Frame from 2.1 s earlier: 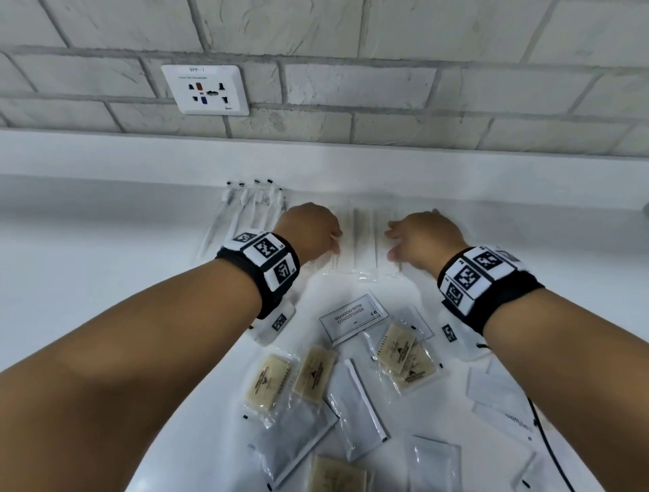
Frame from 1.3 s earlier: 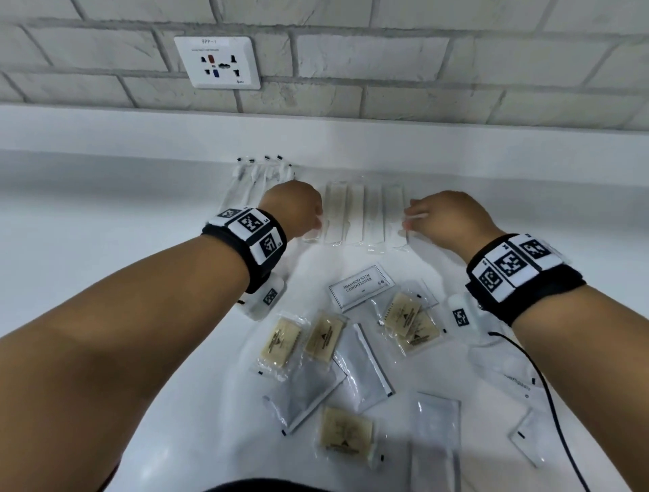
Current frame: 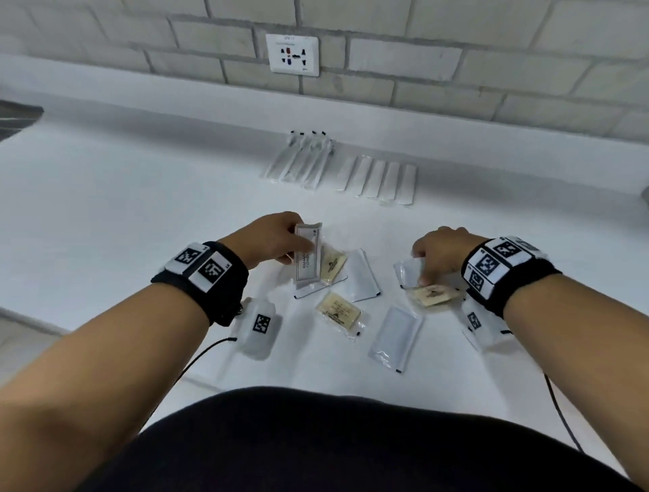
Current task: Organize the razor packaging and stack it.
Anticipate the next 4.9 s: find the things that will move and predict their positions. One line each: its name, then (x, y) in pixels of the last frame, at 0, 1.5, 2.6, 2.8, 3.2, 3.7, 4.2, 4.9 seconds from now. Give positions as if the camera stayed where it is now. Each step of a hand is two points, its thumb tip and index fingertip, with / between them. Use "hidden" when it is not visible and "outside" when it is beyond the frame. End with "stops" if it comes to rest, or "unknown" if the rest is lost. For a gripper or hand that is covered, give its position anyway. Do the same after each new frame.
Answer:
bunch of white sachets with printed borders: (307, 254) (406, 328) (503, 344) (579, 337) (572, 348) (573, 335) (569, 330) (510, 249)
left hand: (310, 246)/(304, 241) (318, 302)/(319, 263) (394, 264)/(409, 255) (452, 271)/(459, 260) (474, 277)/(452, 276) (460, 293)/(460, 269) (487, 255)/(469, 240) (543, 246)/(545, 244)
right hand: (421, 287)/(419, 263) (410, 359)/(395, 317) (501, 338)/(503, 331) (581, 346)/(583, 332) (578, 361)/(582, 358) (576, 347)/(582, 338) (572, 336)/(571, 327) (500, 262)/(507, 242)

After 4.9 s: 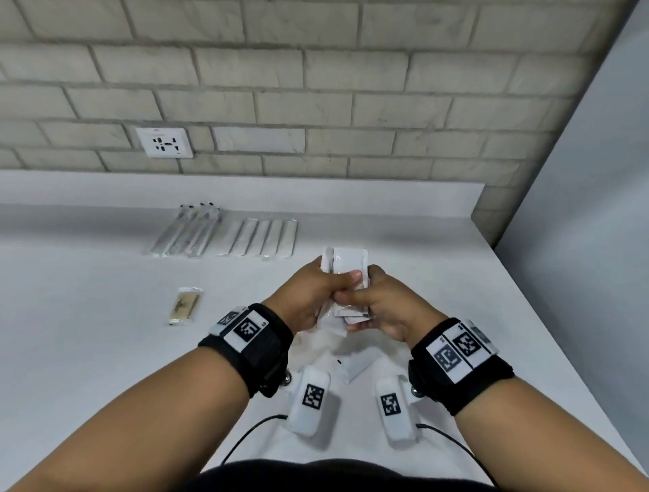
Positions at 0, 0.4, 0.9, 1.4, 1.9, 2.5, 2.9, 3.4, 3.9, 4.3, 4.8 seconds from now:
bunch of white sachets with printed borders: (348, 282) (303, 265) (259, 264) (264, 266) (267, 261) (303, 267) (326, 246) (354, 243) (354, 253) (311, 257) (299, 273)
left hand: (358, 276)/(365, 273) (305, 253)/(322, 257) (267, 250)/(278, 253) (268, 276)/(276, 258) (278, 241)/(291, 253) (323, 230)/(334, 239) (334, 245)/(324, 212) (350, 261)/(344, 230) (343, 255)/(355, 230) (315, 249)/(322, 244) (309, 220)/(324, 239)
right hand: (331, 296)/(342, 277) (313, 247)/(310, 258) (300, 253)/(279, 233) (275, 237)/(279, 242) (325, 235)/(326, 228) (378, 255)/(361, 235) (397, 252)/(390, 247) (374, 231)/(384, 229) (363, 254)/(366, 245) (361, 255)/(357, 252) (369, 230)/(359, 229)

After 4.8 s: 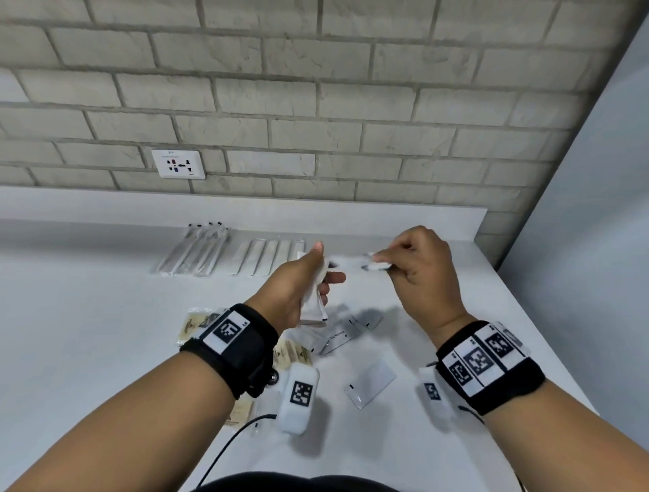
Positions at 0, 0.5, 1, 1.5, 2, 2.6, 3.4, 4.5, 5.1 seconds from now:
bunch of white sachets with printed borders: (314, 296) (324, 278) (339, 293) (339, 295) (340, 299) (327, 280) (370, 243) (358, 278) (337, 259)
left hand: (325, 245)/(339, 263) (331, 275)/(336, 266) (333, 263)/(334, 261) (310, 248)/(334, 252) (320, 248)/(342, 253) (333, 281)/(332, 266) (308, 243)/(338, 247) (330, 277)/(319, 282) (348, 240)/(371, 250)
right hand: (385, 256)/(376, 255) (397, 278)/(398, 278) (353, 291)/(353, 276) (345, 288)/(342, 278) (336, 294)/(332, 283) (387, 273)/(362, 267) (368, 233)/(376, 217) (359, 261)/(351, 255) (347, 243)/(351, 222)

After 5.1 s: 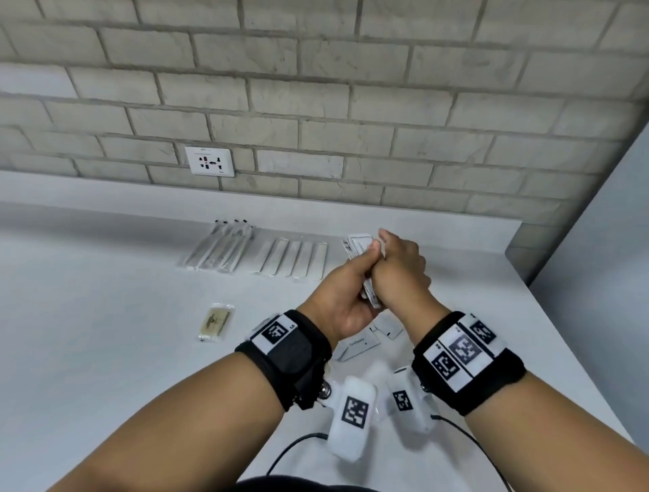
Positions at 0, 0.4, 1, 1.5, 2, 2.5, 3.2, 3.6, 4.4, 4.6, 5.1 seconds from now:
bunch of white sachets with printed borders: (363, 266) (364, 284) (369, 282) (371, 277) (357, 264) (348, 267) (343, 253) (342, 262) (364, 282) (367, 273) (375, 275)
left hand: (377, 247)/(399, 258) (359, 227)/(396, 256) (377, 246)/(399, 261) (395, 254)/(398, 260) (354, 232)/(347, 234) (345, 228)/(349, 227) (338, 221)/(343, 228) (338, 228)/(340, 225) (355, 300)/(351, 275) (359, 291)/(355, 266) (367, 290)/(367, 264)
right hand: (374, 249)/(379, 229) (358, 329)/(358, 219) (354, 325)/(353, 224) (355, 327)/(361, 222) (359, 276)/(360, 269) (349, 285)/(342, 243) (357, 270)/(361, 262) (355, 288)/(372, 275) (371, 302)/(377, 281) (374, 291)/(373, 265) (371, 295)/(372, 269)

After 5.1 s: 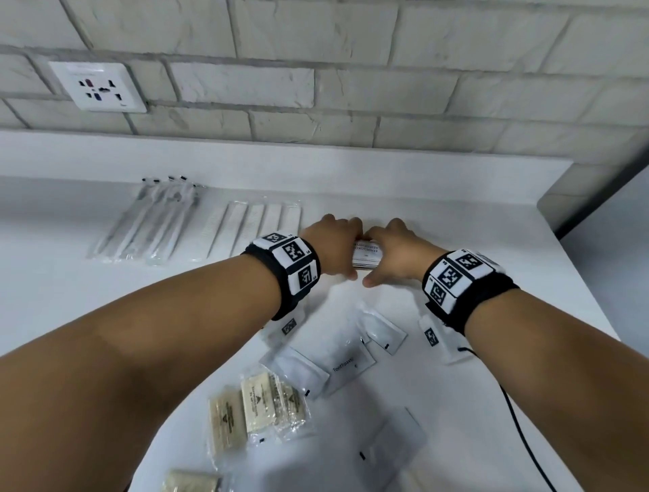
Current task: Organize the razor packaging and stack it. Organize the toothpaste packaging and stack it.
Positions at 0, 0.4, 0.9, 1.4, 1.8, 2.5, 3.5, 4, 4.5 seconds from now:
bunch of white sachets with printed borders: (367, 254) (366, 254) (359, 257) (352, 203) (352, 197) stops
bunch of small white toothpaste sachets: (337, 357) (337, 357) (337, 357) (337, 357) (337, 357) (337, 357) (311, 323) (371, 414) (353, 367)
left hand: (357, 277)/(356, 237) (348, 276)/(347, 252) (342, 270)/(343, 252) (340, 220)/(341, 196) (340, 210)/(355, 183) (342, 229)/(330, 215) (305, 344)/(289, 333) (367, 417)/(352, 356) (357, 384)/(352, 375)
right hand: (362, 285)/(363, 243) (371, 277)/(368, 238) (372, 275)/(374, 257) (365, 220)/(368, 203) (362, 211)/(368, 193) (391, 229)/(397, 220) (415, 366)/(437, 364) (399, 470)/(391, 426) (401, 456)/(404, 440)

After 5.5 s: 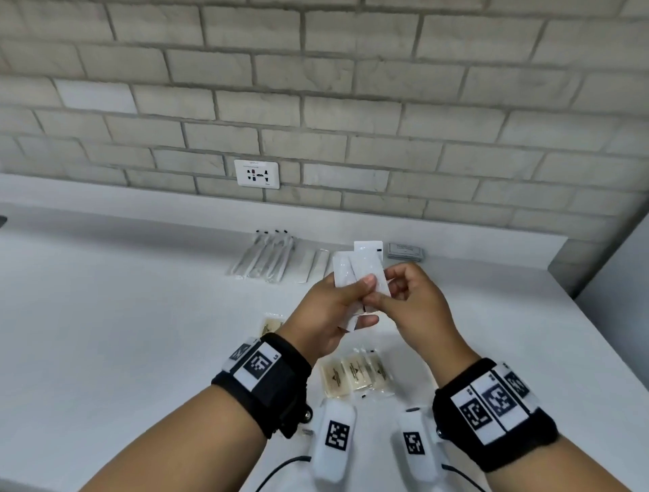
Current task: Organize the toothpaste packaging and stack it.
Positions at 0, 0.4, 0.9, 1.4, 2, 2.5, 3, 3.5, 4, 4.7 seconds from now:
bunch of small white toothpaste sachets: (360, 278) (352, 270) (357, 279) (416, 294) (409, 280) (396, 284) (403, 285) (409, 264) (402, 293) (430, 278)
left hand: (374, 277)/(383, 272) (354, 268)/(367, 263) (361, 285)/(367, 271) (426, 297)/(427, 293) (438, 286)/(434, 280) (429, 279)/(435, 277) (422, 266)/(438, 275) (433, 275)/(427, 264) (419, 281)/(438, 279) (446, 273)/(455, 267)
right hand: (362, 292)/(381, 279) (398, 279)/(393, 241) (375, 295)/(391, 254) (428, 296)/(424, 286) (494, 288)/(494, 274) (480, 269)/(478, 270) (484, 255)/(485, 261) (485, 266)/(486, 269) (476, 251)/(470, 252) (447, 265)/(444, 263)

